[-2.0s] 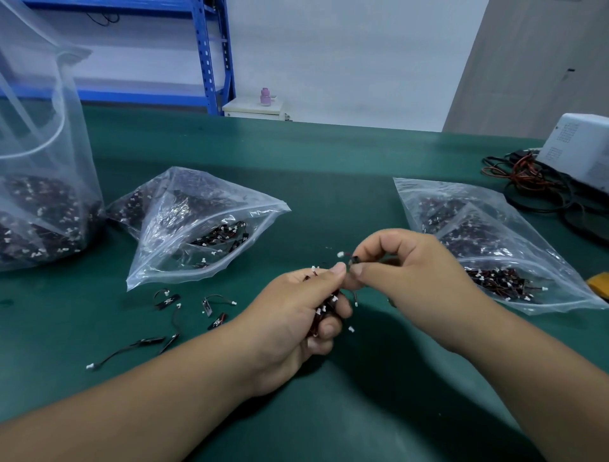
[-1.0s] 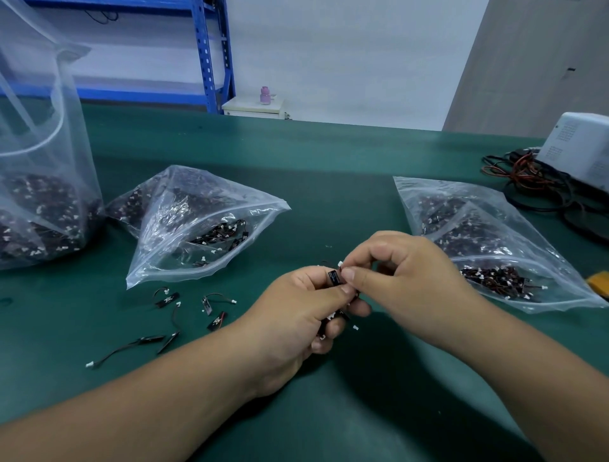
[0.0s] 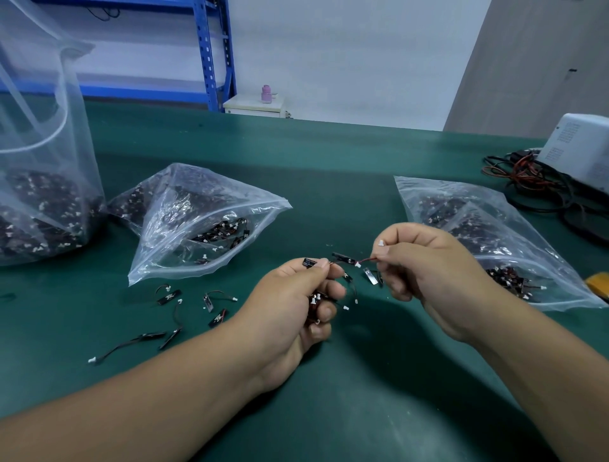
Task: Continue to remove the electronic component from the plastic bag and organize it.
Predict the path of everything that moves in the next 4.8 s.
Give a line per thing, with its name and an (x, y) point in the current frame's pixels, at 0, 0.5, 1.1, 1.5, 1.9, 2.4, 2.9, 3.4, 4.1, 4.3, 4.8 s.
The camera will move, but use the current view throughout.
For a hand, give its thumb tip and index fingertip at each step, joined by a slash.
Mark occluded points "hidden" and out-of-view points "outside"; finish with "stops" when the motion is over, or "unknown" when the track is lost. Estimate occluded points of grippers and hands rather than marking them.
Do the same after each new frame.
small bunch of black wired components: (315, 305) (354, 301) (329, 321) (312, 306) (327, 313) (306, 295) (322, 288) (359, 284) (334, 275) (338, 262) (337, 254)
left hand: (328, 266)/(339, 275) (369, 304)/(374, 322) (356, 280)/(368, 303) (326, 268)/(347, 279) (347, 267)/(349, 292) (307, 293)/(318, 259) (315, 248)/(336, 248) (351, 271)/(380, 278) (344, 243)/(351, 265) (343, 247)/(347, 259) (329, 243)/(329, 255)
right hand: (374, 253)/(379, 258) (378, 230)/(382, 239) (393, 271)/(375, 264) (395, 276)/(380, 282) (339, 280)/(336, 279) (384, 292)/(386, 307) (335, 271)/(335, 265) (352, 280)/(344, 283) (346, 262)/(346, 274) (350, 250)/(360, 262) (360, 239)/(363, 246)

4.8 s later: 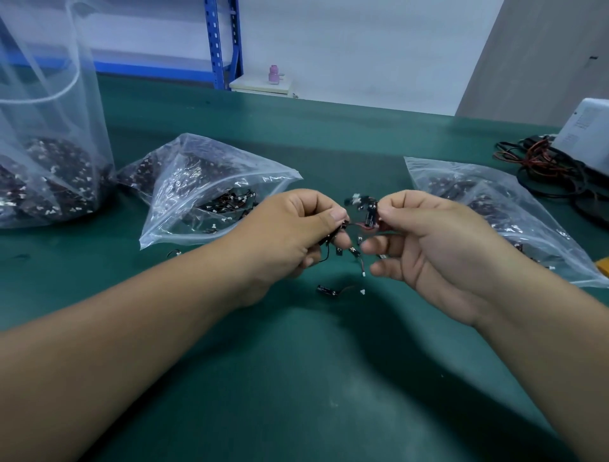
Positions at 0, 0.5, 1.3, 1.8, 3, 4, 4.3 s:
small bunch of black wired components: (348, 223) (312, 237) (338, 251) (342, 267) (330, 233) (327, 244) (331, 249)
small black board with wire and white plug: hidden hidden (367, 240) (377, 239) (376, 313) stops
small black board with wire and white plug: hidden hidden hidden hidden (359, 233) (414, 214) (403, 276)
left hand: (341, 211)/(340, 223) (321, 211)/(338, 220) (365, 218)/(362, 235) (364, 245)/(368, 250) (349, 209)/(363, 211) (340, 217)/(348, 219) (348, 222)/(356, 226)
right hand: (372, 209)/(375, 214) (407, 203)/(407, 199) (384, 241)/(370, 235) (389, 231)/(383, 221) (352, 254)/(355, 241) (410, 213)/(427, 229) (404, 273)/(419, 280)

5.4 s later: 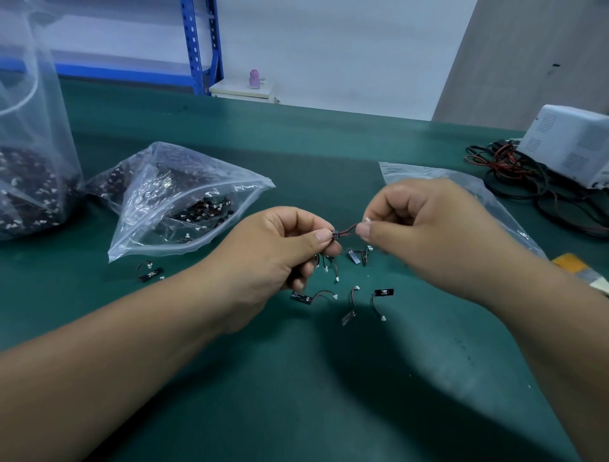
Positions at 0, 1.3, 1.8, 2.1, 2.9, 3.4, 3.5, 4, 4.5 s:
left hand: (329, 237)/(330, 239) (292, 237)/(304, 219) (289, 235)/(301, 219) (286, 230)/(296, 214) (275, 224)/(285, 209) (277, 236)/(288, 223) (289, 244)/(297, 236) (320, 282)/(307, 273) (334, 306)/(328, 299)
right hand: (356, 227)/(373, 239) (360, 269)/(366, 276) (364, 281)/(352, 276) (401, 160)/(375, 185) (290, 295)/(327, 224) (319, 244)/(337, 256) (327, 248)/(350, 265) (373, 271)/(407, 296) (434, 242)/(469, 276)

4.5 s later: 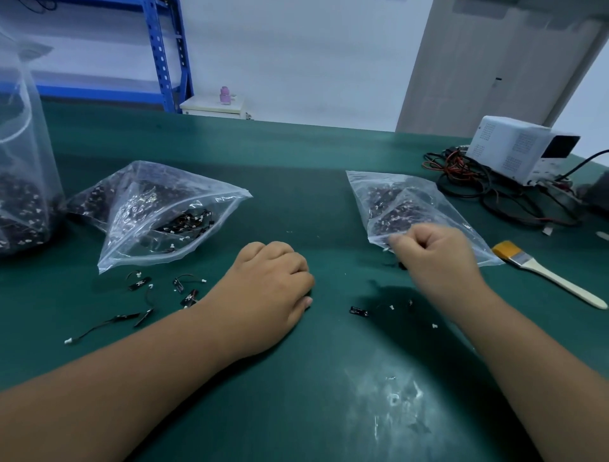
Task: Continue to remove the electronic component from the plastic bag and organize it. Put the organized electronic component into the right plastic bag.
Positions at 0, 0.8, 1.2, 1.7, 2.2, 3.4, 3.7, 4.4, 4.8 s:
puffed-open clear zip bag of components: (154, 212) (154, 212) (154, 212) (154, 212) (154, 212) (144, 194) (144, 199) (148, 204) (146, 204)
left hand: (310, 297)/(305, 292) (312, 293)/(311, 286) (311, 293)/(311, 286) (310, 293)/(311, 288) (312, 293)/(311, 288) (167, 198)/(177, 203) (172, 200)/(175, 198) (187, 212)/(184, 201) (194, 215)/(198, 219)
right hand: (391, 236)/(419, 261) (326, 312)/(333, 261) (365, 278)/(391, 287) (433, 261)/(443, 265) (439, 185)/(425, 189) (132, 342)/(156, 264) (112, 335)/(113, 305) (169, 300)/(171, 271) (169, 306)/(175, 302)

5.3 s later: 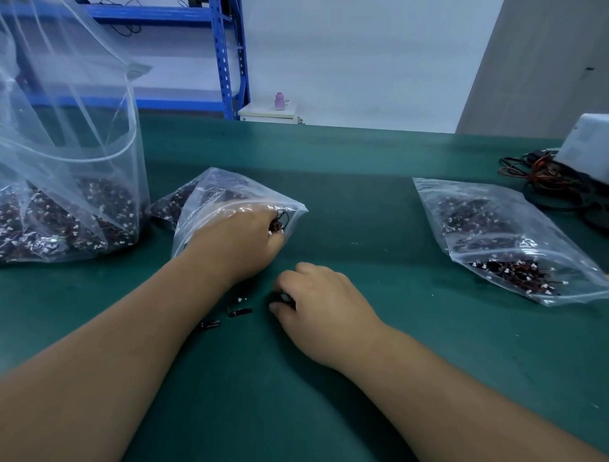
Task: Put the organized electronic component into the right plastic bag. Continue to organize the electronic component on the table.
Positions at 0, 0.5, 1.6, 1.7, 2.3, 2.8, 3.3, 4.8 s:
puffed-open clear zip bag of components: (226, 208) (229, 211) (237, 221) stops
large bunch of red and black wired components: (277, 223) (287, 250) (317, 284) (320, 285) (344, 295) (336, 293) (328, 297) (407, 253)
left hand: (275, 224)/(267, 231) (285, 255)/(270, 256) (312, 288)/(321, 272) (320, 294)/(326, 276) (383, 321)/(356, 233) (335, 235)/(332, 220) (319, 212)/(334, 224) (305, 208)/(331, 211)
right hand: (268, 303)/(280, 299) (268, 307)/(300, 310) (342, 281)/(386, 293) (347, 272)/(391, 286) (378, 215)/(386, 251) (328, 315)/(318, 244) (316, 304)/(309, 281) (398, 216)/(417, 232)

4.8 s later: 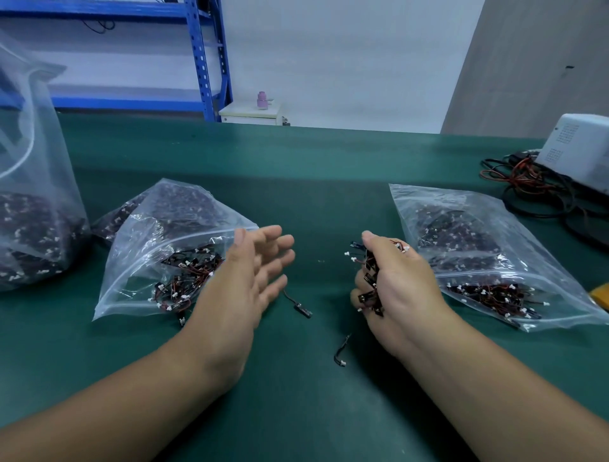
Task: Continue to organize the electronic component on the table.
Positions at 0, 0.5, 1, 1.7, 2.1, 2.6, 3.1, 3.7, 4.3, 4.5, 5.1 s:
large bunch of red and black wired components: (372, 278) (287, 312) (263, 300) (262, 305) (263, 303) (265, 304) (261, 314) (281, 303) (274, 313) stops
small black board with wire and white plug: hidden hidden hidden hidden (338, 279) (350, 288) stops
right hand: (362, 234)/(382, 254) (260, 299)/(275, 299) (277, 322)/(285, 226) (323, 284)/(319, 250) (337, 268)/(347, 291) (372, 241)/(359, 245) (270, 333)/(257, 299) (313, 281)/(312, 271) (349, 257)/(346, 253) (352, 255)/(350, 249) (373, 247)/(358, 254)

